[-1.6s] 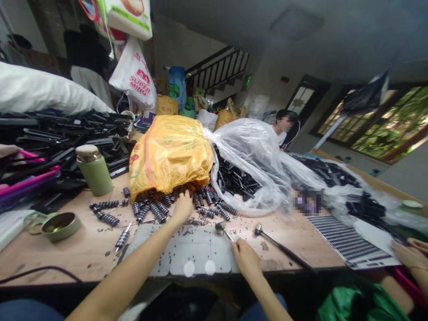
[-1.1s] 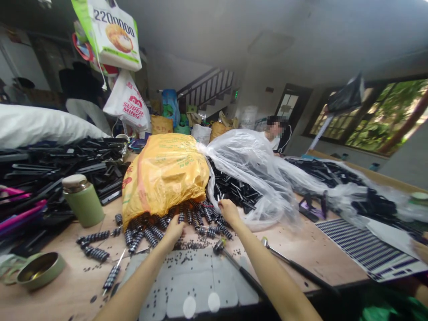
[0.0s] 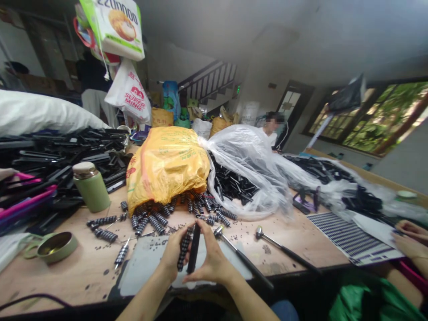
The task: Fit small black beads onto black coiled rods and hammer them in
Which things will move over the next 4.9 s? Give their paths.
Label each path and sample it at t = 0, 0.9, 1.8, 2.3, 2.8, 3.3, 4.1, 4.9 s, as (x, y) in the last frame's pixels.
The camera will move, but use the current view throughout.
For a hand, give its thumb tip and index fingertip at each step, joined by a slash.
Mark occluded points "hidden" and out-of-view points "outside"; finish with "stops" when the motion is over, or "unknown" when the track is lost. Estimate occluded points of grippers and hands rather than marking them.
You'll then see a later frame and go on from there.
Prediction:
small hammer with black handle: (243, 257) (243, 257) (221, 264) (214, 263) (250, 256) stops
black coiled rod: (183, 249) (196, 255) (190, 257) (201, 265) hidden hidden hidden hidden
black plastic strip: (194, 248) (199, 252) (190, 255) (201, 263) hidden hidden hidden hidden
black coiled rod: hidden hidden hidden hidden (167, 217) (186, 229) (205, 240) (203, 242)
black plastic strip: hidden hidden hidden hidden hidden (227, 196) (215, 246) (225, 247)
left hand: (192, 226)/(196, 227) (201, 250)/(203, 239) (207, 281)/(202, 251) (197, 262)/(202, 254) (171, 208)/(174, 211) (191, 216)/(191, 218) (218, 239)/(212, 242) (209, 227)/(211, 225)
right hand: (187, 283)/(202, 221) (192, 276)/(200, 239) (223, 270)/(219, 277) (217, 265)/(218, 274) (236, 220)/(235, 219) (229, 203)/(227, 203) (206, 270)/(213, 223) (214, 278)/(228, 226)

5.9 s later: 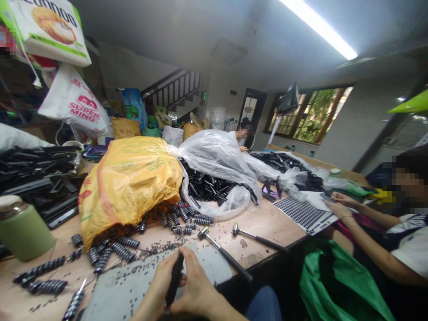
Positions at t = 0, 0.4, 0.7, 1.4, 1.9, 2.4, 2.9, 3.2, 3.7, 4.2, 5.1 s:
small hammer with black handle: (226, 255) (224, 257) (208, 283) (219, 273) (198, 291) (218, 259) (224, 253) stops
black coiled rod: (172, 279) (179, 271) (177, 271) (175, 274) (168, 284) outside hidden hidden hidden hidden hidden
black plastic strip: (175, 277) (180, 268) (178, 268) (176, 271) (168, 282) outside hidden hidden hidden hidden hidden
black coiled rod: hidden hidden hidden hidden hidden hidden hidden hidden (182, 259) (169, 273) (175, 277)
black plastic strip: hidden hidden hidden hidden hidden hidden hidden hidden (188, 264) (186, 262) (179, 276)
left hand: (181, 254)/(184, 256) (171, 281)/(183, 268) (168, 282)/(181, 267) (168, 283)/(181, 267) (191, 300)/(187, 268) (180, 274)/(181, 268) (155, 212)/(153, 209) (150, 214)/(151, 215) (189, 262)/(186, 264) (178, 244)/(182, 246) (180, 249)/(185, 257)
right hand: (170, 311)/(180, 248) (211, 263)/(214, 251) (215, 261)/(223, 262) (218, 277)/(217, 284) (194, 297)/(193, 304) (217, 265)/(221, 272) (216, 181)/(215, 180) (197, 205)/(197, 205) (190, 260)/(188, 249) (179, 293)/(188, 235) (173, 313)/(182, 248)

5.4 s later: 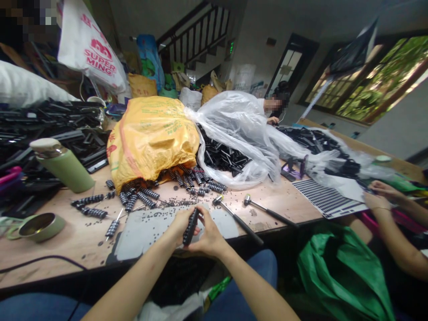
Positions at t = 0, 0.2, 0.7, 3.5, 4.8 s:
left hand: (194, 207)/(199, 216) (196, 211)/(199, 213) (189, 226)/(198, 218) (160, 177)/(154, 170) (178, 194)/(177, 191)
right hand: (185, 249)/(196, 207) (186, 245)/(196, 208) (234, 218)/(235, 218) unknown

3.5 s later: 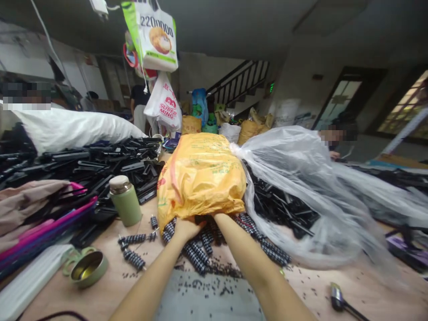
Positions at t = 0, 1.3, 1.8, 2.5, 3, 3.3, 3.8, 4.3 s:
black coiled rod: hidden hidden hidden (221, 265) (207, 315) (214, 313) outside outside
left hand: (206, 219)/(199, 208) (230, 258)/(227, 250) outside (226, 268)/(222, 245) (212, 288)/(218, 274) (221, 291)/(223, 272) outside/(203, 312) (226, 305)/(229, 286)

